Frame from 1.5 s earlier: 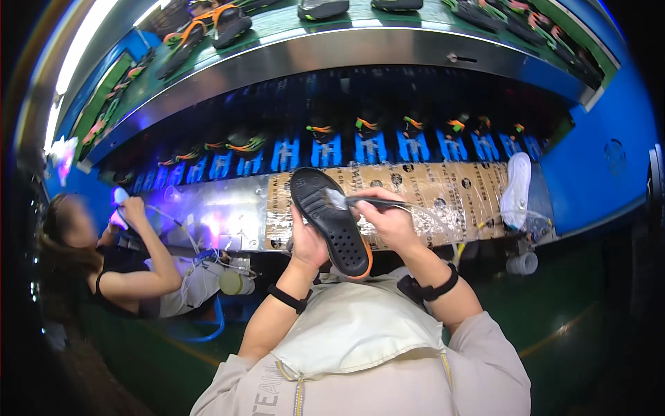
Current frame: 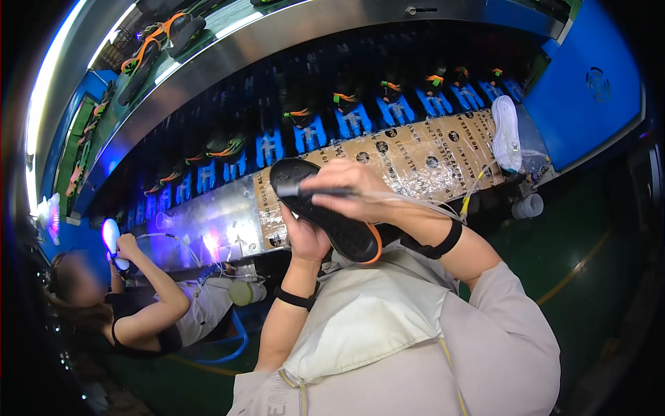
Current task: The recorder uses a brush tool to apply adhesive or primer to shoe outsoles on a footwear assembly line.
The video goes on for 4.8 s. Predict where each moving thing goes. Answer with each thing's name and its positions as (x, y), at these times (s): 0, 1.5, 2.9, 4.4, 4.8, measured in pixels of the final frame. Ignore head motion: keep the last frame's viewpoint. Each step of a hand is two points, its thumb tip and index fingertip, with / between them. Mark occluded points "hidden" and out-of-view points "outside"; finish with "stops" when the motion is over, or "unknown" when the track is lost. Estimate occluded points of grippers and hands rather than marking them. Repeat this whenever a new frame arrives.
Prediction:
black outsole with orange and green trim: (326, 213) (260, 160) (294, 211) (293, 194) (271, 180)
tube-fed glue brush: (317, 191) (325, 224) (353, 180) (292, 178) (292, 212)
left hand: (278, 201)/(309, 179) (203, 153)/(271, 121) (264, 221)/(302, 210) (270, 208)/(298, 180) (260, 208)/(290, 175)
right hand: (319, 201)/(308, 188) (326, 231)/(311, 220) (348, 184)/(343, 179) (292, 181)/(281, 165) (293, 218)/(281, 209)

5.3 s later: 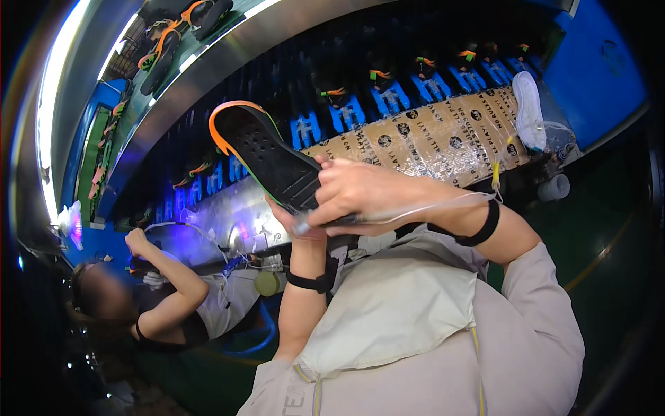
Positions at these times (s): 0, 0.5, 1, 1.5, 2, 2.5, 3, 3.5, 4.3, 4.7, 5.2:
black outsole with orange and green trim: (270, 161) (254, 157) (297, 129) (335, 139) (335, 179) (307, 186) (229, 186) hidden hidden hidden hidden
tube-fed glue brush: (335, 220) (339, 224) (352, 207) (364, 201) (366, 134) (359, 199) (409, 112) (400, 102) (405, 120) (385, 106) (397, 75)
left hand: (261, 190)/(296, 156) (231, 187)/(284, 144) (250, 147)/(309, 126) (292, 135)/(323, 132) (300, 179)/(345, 172) (282, 201)/(316, 180) (182, 217)/(231, 173) (140, 126)/(148, 120) (113, 189)/(114, 191) (113, 170)/(114, 171) (125, 155)/(125, 164)
right hand: (333, 228)/(313, 221) (348, 239)/(329, 229) (361, 228)/(334, 220) (368, 217)/(346, 208) (360, 144)/(353, 135) (364, 212)/(350, 197) (411, 122)/(403, 109) (399, 109)/(393, 101) (408, 126)/(413, 119) (387, 114)/(388, 105) (401, 78)/(394, 76)

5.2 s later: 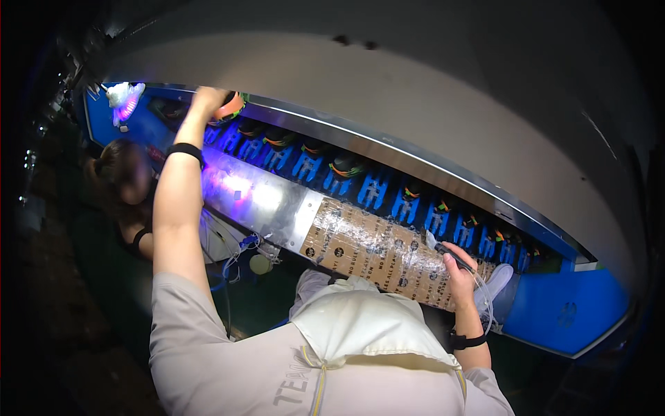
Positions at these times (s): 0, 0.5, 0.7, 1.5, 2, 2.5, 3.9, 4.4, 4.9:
black outsole with orange and green trim: (229, 105) (305, 174) (337, 198) (384, 209) (412, 244) (386, 220) (436, 210) (429, 218) (338, 245)
tube-fed glue brush: (449, 252) (450, 244) (423, 224) (422, 240) (433, 228) (423, 257) (420, 265) (413, 263) (436, 246)
left hand: (245, 80)/(236, 82) (295, 163)/(304, 156) (321, 183)/(348, 178) (358, 183)/(393, 183) (382, 202)/(413, 202) (359, 184)/(386, 175) (447, 170)/(447, 194) (453, 192)/(429, 211) (308, 221)/(340, 235)
right hand: (448, 257)/(448, 248) (450, 246)/(446, 238) (424, 229)/(420, 219) (417, 247)/(411, 235) (436, 229)/(425, 218) (420, 262)/(410, 249) (420, 272)/(408, 258) (411, 270)/(398, 259) (430, 249)/(426, 242)

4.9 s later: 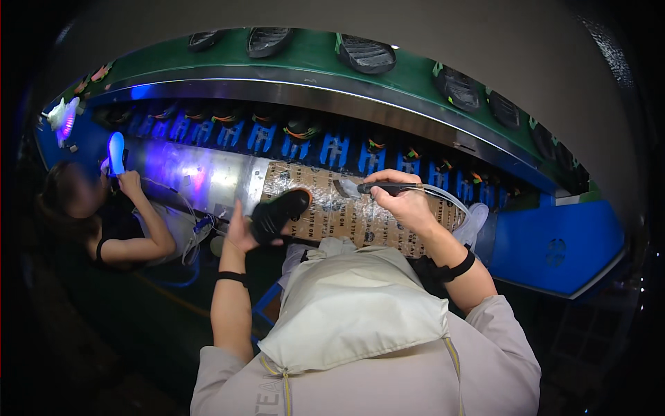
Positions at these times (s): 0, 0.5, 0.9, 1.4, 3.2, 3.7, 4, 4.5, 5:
black outsole with orange and green trim: (279, 214) (305, 195) (306, 188) (319, 196) (272, 139) (318, 143) (327, 162) (313, 169) (304, 172)
tube-fed glue brush: (376, 188) (337, 170) (334, 214) (344, 178) (330, 254) (325, 251) (316, 246) (319, 244) (322, 228)
left hand: (240, 197)/(278, 203) (281, 197)/(317, 187) (289, 196)/(317, 184) (297, 192)/(326, 182) (233, 148)/(308, 139) (275, 129)/(323, 140) (297, 138)/(319, 152) (284, 146)/(314, 159) (272, 167)/(308, 170)
right hand: (370, 193)/(364, 186) (327, 172)/(325, 164) (326, 218)/(325, 209) (336, 182)/(333, 165) (332, 262)/(315, 248) (326, 258)/(301, 246) (324, 260)/(304, 251) (319, 258)/(301, 241) (321, 234)/(307, 215)

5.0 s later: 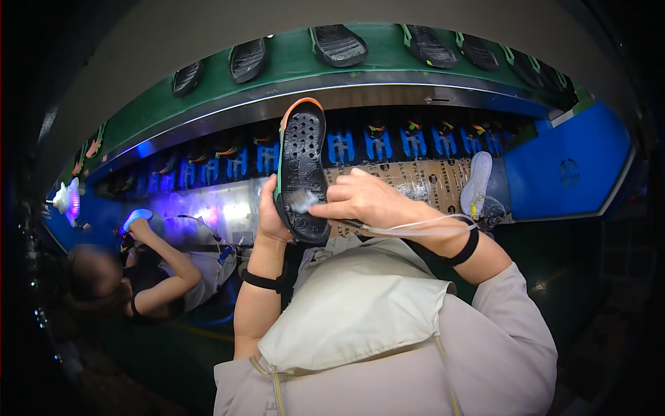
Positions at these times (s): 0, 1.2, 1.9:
black outsole with orange and green trim: (303, 172) (302, 195) (296, 198)
tube-fed glue brush: (332, 213) (328, 188) (305, 167)
left hand: (273, 176)/(306, 168) (272, 201)/(315, 191) (265, 209)/(302, 193)
right hand: (334, 220)/(314, 205) (324, 198)/(318, 191) (303, 175)/(293, 159)

